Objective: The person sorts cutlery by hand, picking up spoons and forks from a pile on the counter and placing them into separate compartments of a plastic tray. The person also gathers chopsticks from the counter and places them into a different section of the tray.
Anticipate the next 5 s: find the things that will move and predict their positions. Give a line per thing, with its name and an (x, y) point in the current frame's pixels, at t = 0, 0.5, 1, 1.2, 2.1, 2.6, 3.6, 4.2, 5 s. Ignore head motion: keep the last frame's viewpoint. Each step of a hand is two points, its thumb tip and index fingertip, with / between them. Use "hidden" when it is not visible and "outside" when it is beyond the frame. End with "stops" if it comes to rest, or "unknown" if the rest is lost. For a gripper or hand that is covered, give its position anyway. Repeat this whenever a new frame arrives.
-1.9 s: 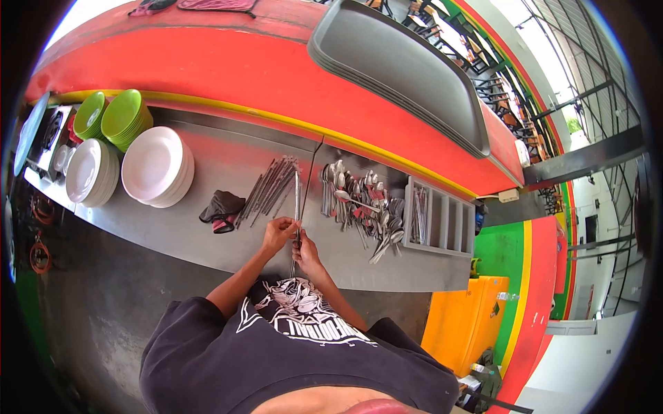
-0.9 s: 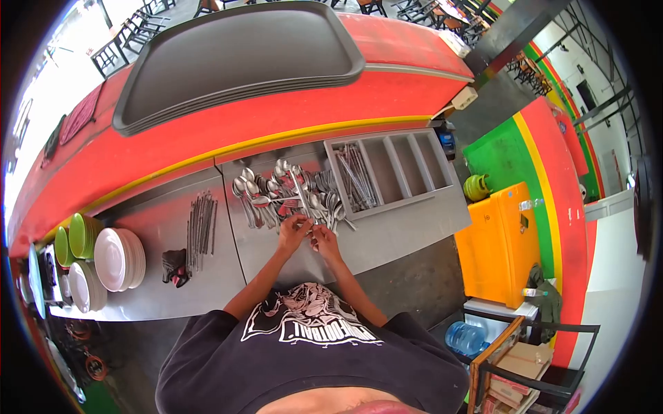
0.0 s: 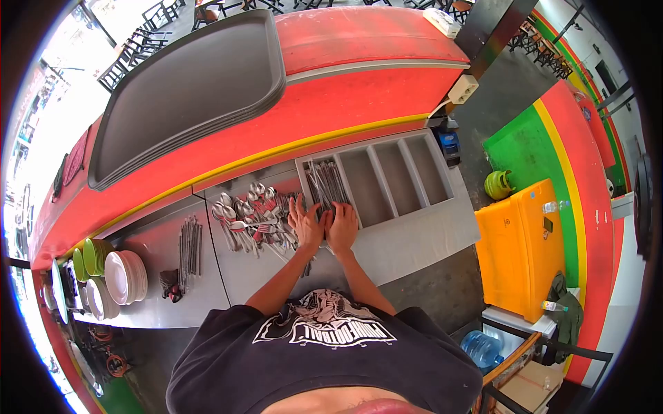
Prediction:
small bunch of metal chopsticks: hidden hidden hidden hidden hidden (188, 253) (187, 258) (241, 242) (322, 192)
left hand: (325, 214)/(319, 204) (319, 215)/(316, 202) (243, 257)/(238, 249) (211, 267)/(199, 258) (193, 271)/(185, 264) (189, 271)/(188, 270) (194, 276)/(207, 279) (258, 262)/(264, 262) (331, 208)/(326, 213)
right hand: (332, 211)/(335, 204) (328, 211)/(334, 205) (320, 221)/(323, 215) (263, 244)/(264, 239) (210, 286)/(211, 283) (206, 291)/(207, 288) (207, 283)/(204, 287) (269, 269)/(266, 269) (336, 216)/(338, 212)

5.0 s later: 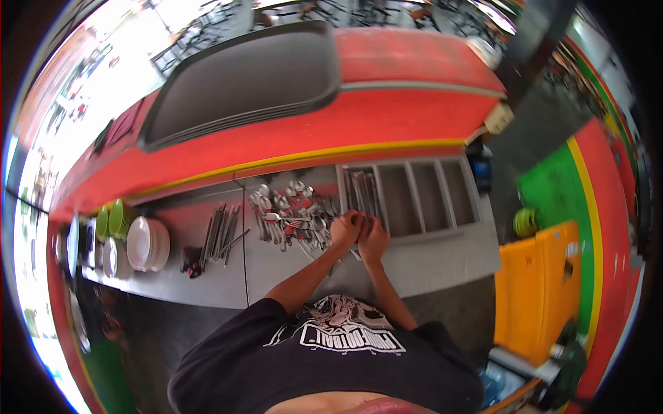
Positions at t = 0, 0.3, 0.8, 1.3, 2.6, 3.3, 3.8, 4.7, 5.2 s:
pair of metal chopsticks: hidden hidden (231, 244) (231, 244) (231, 244) (237, 244) (239, 242) (317, 233) (376, 187)
left hand: (364, 213)/(358, 218) (362, 214)/(355, 218) (320, 252)/(318, 251) (257, 289)/(255, 278) (230, 285)/(226, 276) (227, 259)/(227, 256) (235, 255)/(233, 257) (319, 260)/(315, 249) (368, 226)/(362, 211)
right hand: (367, 222)/(370, 219) (360, 225)/(366, 221) (332, 233)/(332, 230) (272, 263)/(272, 261) (243, 294)/(240, 280) (251, 268)/(249, 265) (252, 266)/(251, 262) (317, 250)/(314, 256) (372, 203)/(371, 210)

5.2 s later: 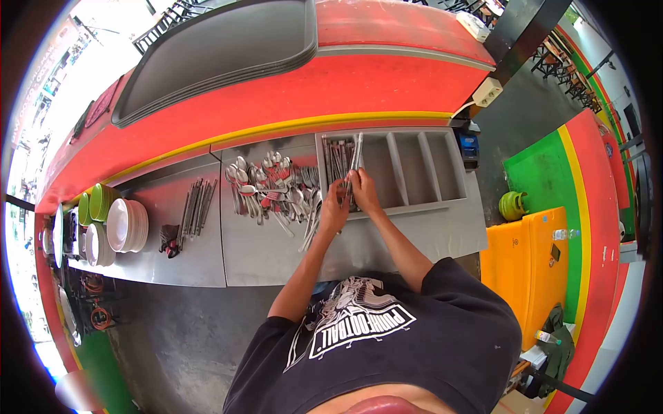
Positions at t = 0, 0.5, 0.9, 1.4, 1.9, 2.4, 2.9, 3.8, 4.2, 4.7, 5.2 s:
pair of metal chopsticks: (356, 156) (344, 160) (338, 165) hidden hidden hidden hidden hidden hidden hidden hidden
pair of metal chopsticks: hidden hidden hidden hidden hidden hidden hidden (192, 214) (201, 212) (245, 205) (318, 186)
left hand: (347, 197)/(341, 180) (344, 200)/(340, 190) (344, 199)/(331, 183) (305, 222)/(303, 213) (222, 264)/(214, 257) (188, 247)/(181, 240) (189, 235)/(183, 224) (190, 237)/(188, 238) (209, 242)/(211, 239) (248, 238)/(251, 233) (323, 225)/(323, 212)
right hand: (351, 172)/(351, 179) (341, 176)/(347, 180) (343, 174)/(347, 165) (308, 218)/(308, 214) (224, 250)/(224, 248) (198, 234)/(200, 224) (193, 225)/(190, 216) (199, 226)/(200, 220) (207, 230)/(203, 238) (246, 222)/(242, 231) (323, 203)/(316, 211)

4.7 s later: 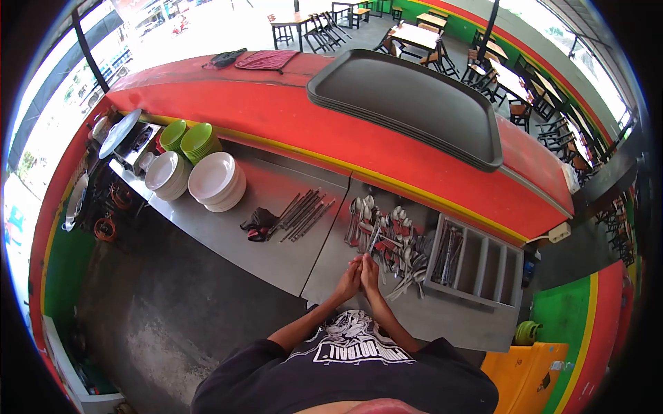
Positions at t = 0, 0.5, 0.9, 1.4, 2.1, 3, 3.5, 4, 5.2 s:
pair of metal chopsticks: (372, 240) (437, 255) (460, 265) (461, 257) (455, 252) hidden hidden hidden hidden
pile of metal chopsticks: (300, 215) (300, 215) (300, 215) (300, 215) (300, 215) (300, 215) (306, 213) (305, 211) (316, 236)
left hand: (359, 268)/(360, 264) (429, 286)/(432, 276) (445, 283)/(442, 285) (453, 276)/(447, 279) (447, 275)/(444, 272) (317, 243)/(312, 232) (307, 238)/(299, 218) (303, 227)/(288, 206) (314, 253)/(310, 250)
right hand: (367, 254)/(356, 259) (435, 269)/(423, 273) (454, 278)/(449, 278) (454, 273)/(453, 271) (459, 273)/(461, 272) (349, 254)/(354, 247) (310, 255)/(314, 248) (323, 255)/(326, 251) (332, 275)/(333, 273)

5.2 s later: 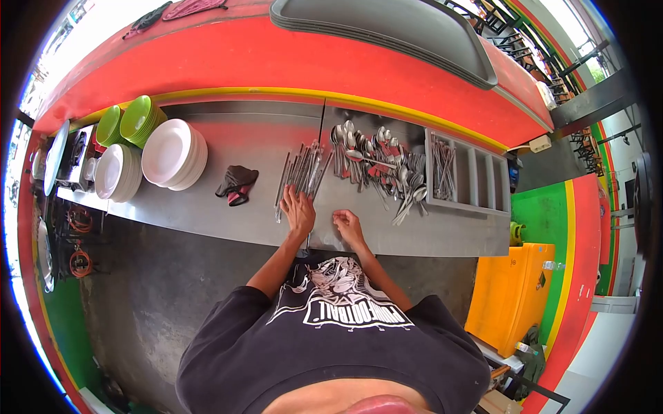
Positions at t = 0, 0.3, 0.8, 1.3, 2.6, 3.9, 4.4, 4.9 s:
small bunch of metal chopsticks: (319, 176) (321, 182) (320, 183) (317, 182) (455, 163) (455, 166) (453, 163) hidden
left hand: (310, 197)/(303, 196) (324, 206)/(320, 212) (316, 204)/(314, 210) (323, 202)/(322, 206) (450, 180)/(444, 174) (450, 191)/(451, 181) (448, 181)/(448, 173) (447, 173)/(447, 159)
right hand: (334, 216)/(334, 213) (332, 207)/(325, 204) (323, 210)/(323, 202) (338, 210)/(340, 203) (455, 192)/(462, 181) (455, 186)/(457, 175) (455, 177)/(461, 168) (458, 170)/(462, 159)

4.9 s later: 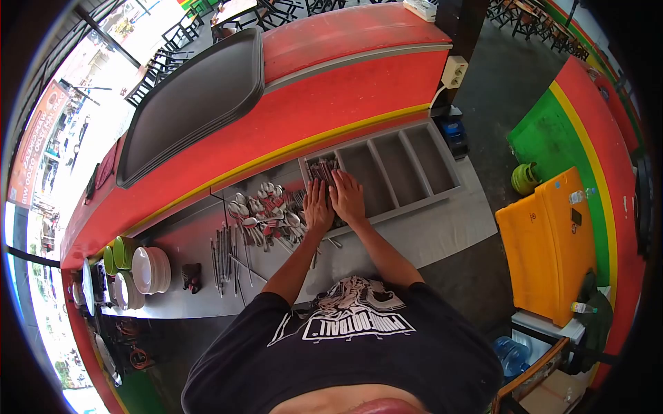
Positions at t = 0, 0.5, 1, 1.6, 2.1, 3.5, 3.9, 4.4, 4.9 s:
pair of metal chopsticks: (248, 267) (248, 267) (248, 267) (240, 260) (248, 250) (327, 178) hidden hidden hidden
left hand: (330, 196)/(322, 181) (327, 195)/(315, 181) (311, 208)/(300, 196) (249, 278)/(239, 272) (251, 276)/(246, 275) (331, 213)/(312, 193) (331, 216)/(315, 196) (329, 217)/(311, 195) (289, 255)/(272, 240)
right hand: (333, 188)/(334, 173) (328, 189)/(331, 173) (326, 188)/(327, 179) (237, 264)/(243, 259) (242, 260)/(247, 259) (320, 191)/(325, 172) (321, 191)/(327, 173) (318, 191)/(325, 170) (270, 237)/(270, 221)

